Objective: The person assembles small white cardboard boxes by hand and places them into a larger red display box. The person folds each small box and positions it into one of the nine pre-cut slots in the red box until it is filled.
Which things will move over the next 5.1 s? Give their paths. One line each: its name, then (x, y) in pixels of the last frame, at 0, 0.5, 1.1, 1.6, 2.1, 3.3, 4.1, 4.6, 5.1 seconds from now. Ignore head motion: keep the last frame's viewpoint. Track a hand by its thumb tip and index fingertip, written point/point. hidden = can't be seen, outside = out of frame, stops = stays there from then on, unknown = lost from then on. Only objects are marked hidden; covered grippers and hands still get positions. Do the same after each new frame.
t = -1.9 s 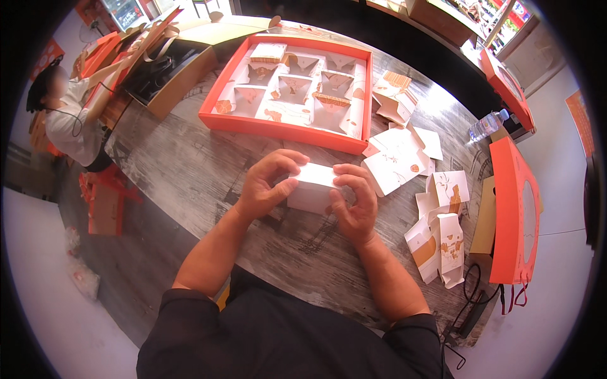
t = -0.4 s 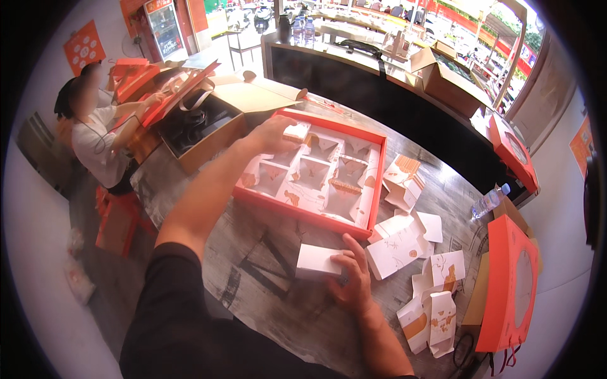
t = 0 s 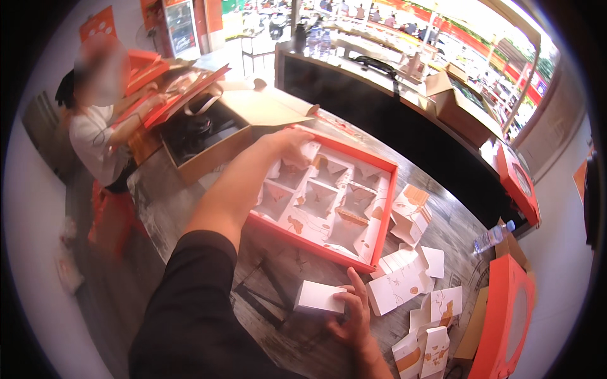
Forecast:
small white box with gold patch: (321, 300) (288, 293) (286, 284) (285, 284) (285, 283) (285, 283) (285, 283) (299, 279) (300, 285)
small white box with orange striped edge: (306, 152) (291, 165) (290, 158) (290, 153) (279, 181) (278, 190) (275, 195) (278, 190) (278, 190)
left hand: (305, 168)/(310, 139) (290, 182)/(295, 155) (284, 169)/(290, 141) (280, 163)/(289, 128) (266, 189)/(269, 169) (270, 203)/(277, 181) (288, 213)/(284, 175) (284, 259)/(297, 203) (286, 303)/(298, 277)
right hand: (329, 311)/(337, 293) (307, 305)/(307, 281) (299, 301)/(301, 274) (298, 297)/(302, 273) (297, 298)/(302, 274) (297, 296)/(302, 274) (296, 296)/(301, 273) (307, 292)/(324, 266) (304, 287)/(323, 261)

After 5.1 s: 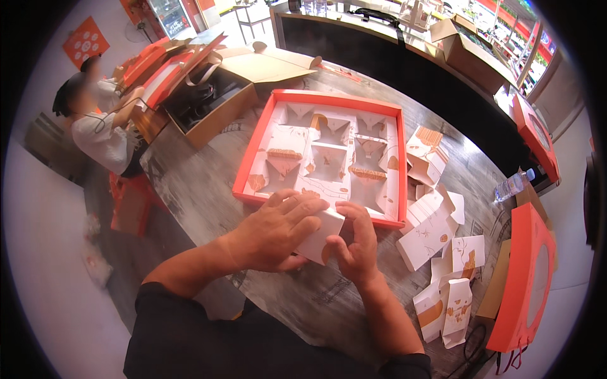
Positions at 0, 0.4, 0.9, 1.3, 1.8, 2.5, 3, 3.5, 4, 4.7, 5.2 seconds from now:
small white box with gold patch: (319, 233) (289, 101) (298, 109) (297, 113) (294, 114) (302, 106) stops
flat white carton with small gold circle: (427, 239) (427, 239) (427, 239) (427, 239) (427, 239) (427, 239) (427, 239) (427, 239) (444, 223) (452, 217) (452, 217)
left hand: (306, 255)/(316, 225) (281, 122)/(281, 87) (300, 126)/(300, 92) (301, 130)/(304, 105) (320, 134)/(311, 107) (318, 162)/(316, 124) (314, 205)/(329, 179) (371, 258)/(414, 246) (410, 229)/(436, 232) (435, 278)/(459, 273) (459, 257)/(479, 243)
right hand: (324, 237)/(341, 208) (315, 238)/(334, 205) (309, 248)/(313, 216) (310, 248)/(311, 218) (312, 248)/(312, 220) (310, 251)/(312, 237) (295, 263)/(299, 260) (288, 262)/(284, 251) (290, 261)/(280, 242) (294, 267)/(287, 250) (302, 272)/(293, 257)

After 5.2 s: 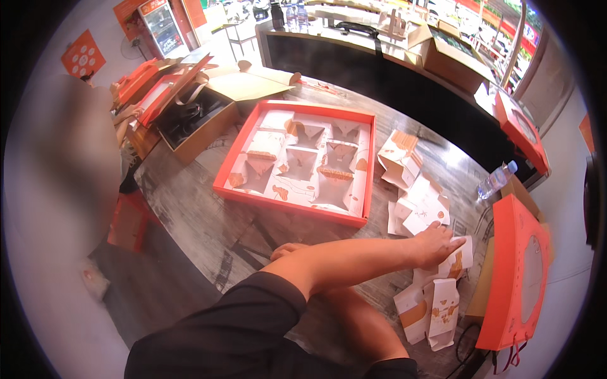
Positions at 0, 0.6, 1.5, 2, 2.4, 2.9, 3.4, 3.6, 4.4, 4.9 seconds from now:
white carton with branch and gold print: (453, 259) (463, 249) (315, 191) (293, 209) (306, 227) (306, 238) (308, 251) (310, 247) (303, 250) (298, 249)
left hand: (442, 256)/(462, 241) (460, 238)/(473, 226) (282, 208)/(281, 186) (281, 236)/(297, 196) (271, 212)/(310, 217) (288, 232)/(301, 207) (300, 223)/(303, 222) (298, 222)/(301, 210) (308, 230)/(308, 209) (295, 216)/(302, 211)
right hand: (280, 277)/(271, 263) (285, 272)/(276, 260) (322, 234)/(344, 204) (293, 257)/(311, 219) (326, 243)/(340, 201) (323, 242)/(330, 212) (327, 239)/(331, 222) (331, 236)/(337, 220) (326, 237)/(330, 232) (315, 241)/(321, 227)

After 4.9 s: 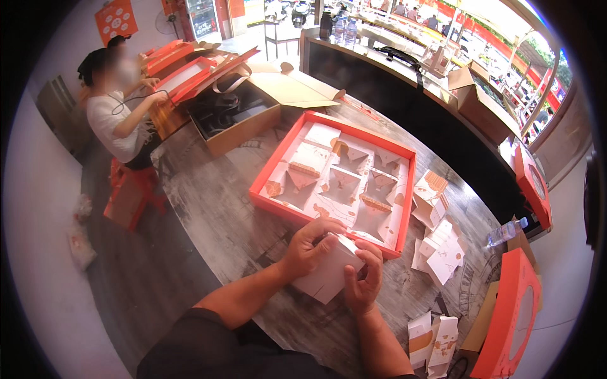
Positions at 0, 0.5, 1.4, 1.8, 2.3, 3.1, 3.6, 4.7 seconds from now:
white carton with branch and gold print: (329, 270) (332, 277) (344, 233) (355, 243) (353, 250) (338, 260) (343, 257) (339, 262)
left hand: (335, 239)/(342, 234) (338, 244)/(345, 239) (321, 254)/(329, 219) (334, 256)/(339, 220) (341, 271)/(343, 231) (334, 242)/(339, 229) (336, 252)/(345, 245) (331, 259)/(330, 251)
right hand: (347, 265)/(356, 253) (357, 260)/(361, 248) (371, 265)/(374, 237) (360, 266)/(382, 237) (367, 265)/(374, 237) (348, 262)/(363, 249) (360, 259)/(360, 251) (348, 265)/(353, 260)

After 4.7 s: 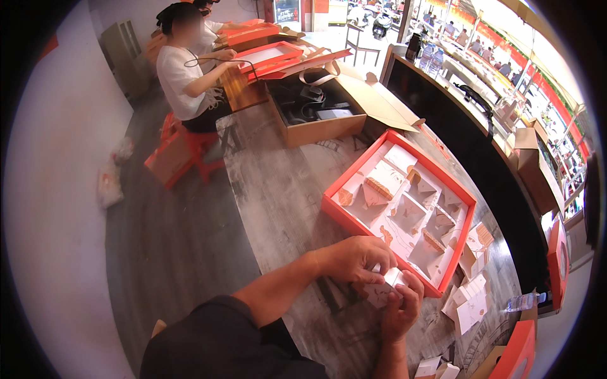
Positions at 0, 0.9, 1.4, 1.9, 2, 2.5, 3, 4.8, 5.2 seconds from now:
white carton with branch and gold print: (384, 287) (378, 278) (373, 282) (369, 286) (365, 289) (358, 290) (292, 199) (376, 276) (374, 232)
left hand: (379, 283)/(381, 275) (369, 282)/(379, 266) (359, 248)/(370, 230) (285, 188)/(288, 189) (322, 238)/(324, 234) (337, 298)/(351, 274) (283, 224)/(276, 191) (358, 292)/(366, 272) (353, 245)/(363, 225)
right hand: (390, 292)/(396, 289) (374, 294)/(399, 273) (371, 295)/(391, 275) (366, 297)/(386, 276) (365, 299)/(381, 282) (363, 296)/(376, 283) (374, 295)/(402, 271) (357, 299)/(391, 270) (371, 291)/(401, 269)

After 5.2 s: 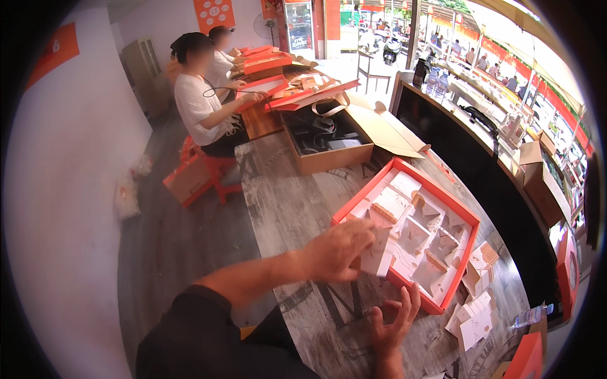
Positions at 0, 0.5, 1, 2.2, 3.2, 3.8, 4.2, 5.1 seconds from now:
white carton with branch and gold print: (376, 251) (382, 225) (378, 227) (358, 224) stops
white carton with gold band: outside outside outside outside outside outside (447, 377) (428, 305)
left hand: (359, 265)/(368, 246) (360, 227)/(375, 214) (355, 231)/(373, 217) (357, 260)/(358, 253) (426, 355)/(452, 355) outside (441, 357)/(441, 357) (388, 295)/(415, 286)
right hand: (376, 308)/(404, 288) (375, 309)/(402, 285) (372, 310)/(397, 285) (365, 312)/(369, 299) (335, 303)/(332, 297) (335, 309)/(331, 303) (358, 316)/(355, 307) (464, 308)/(439, 290)

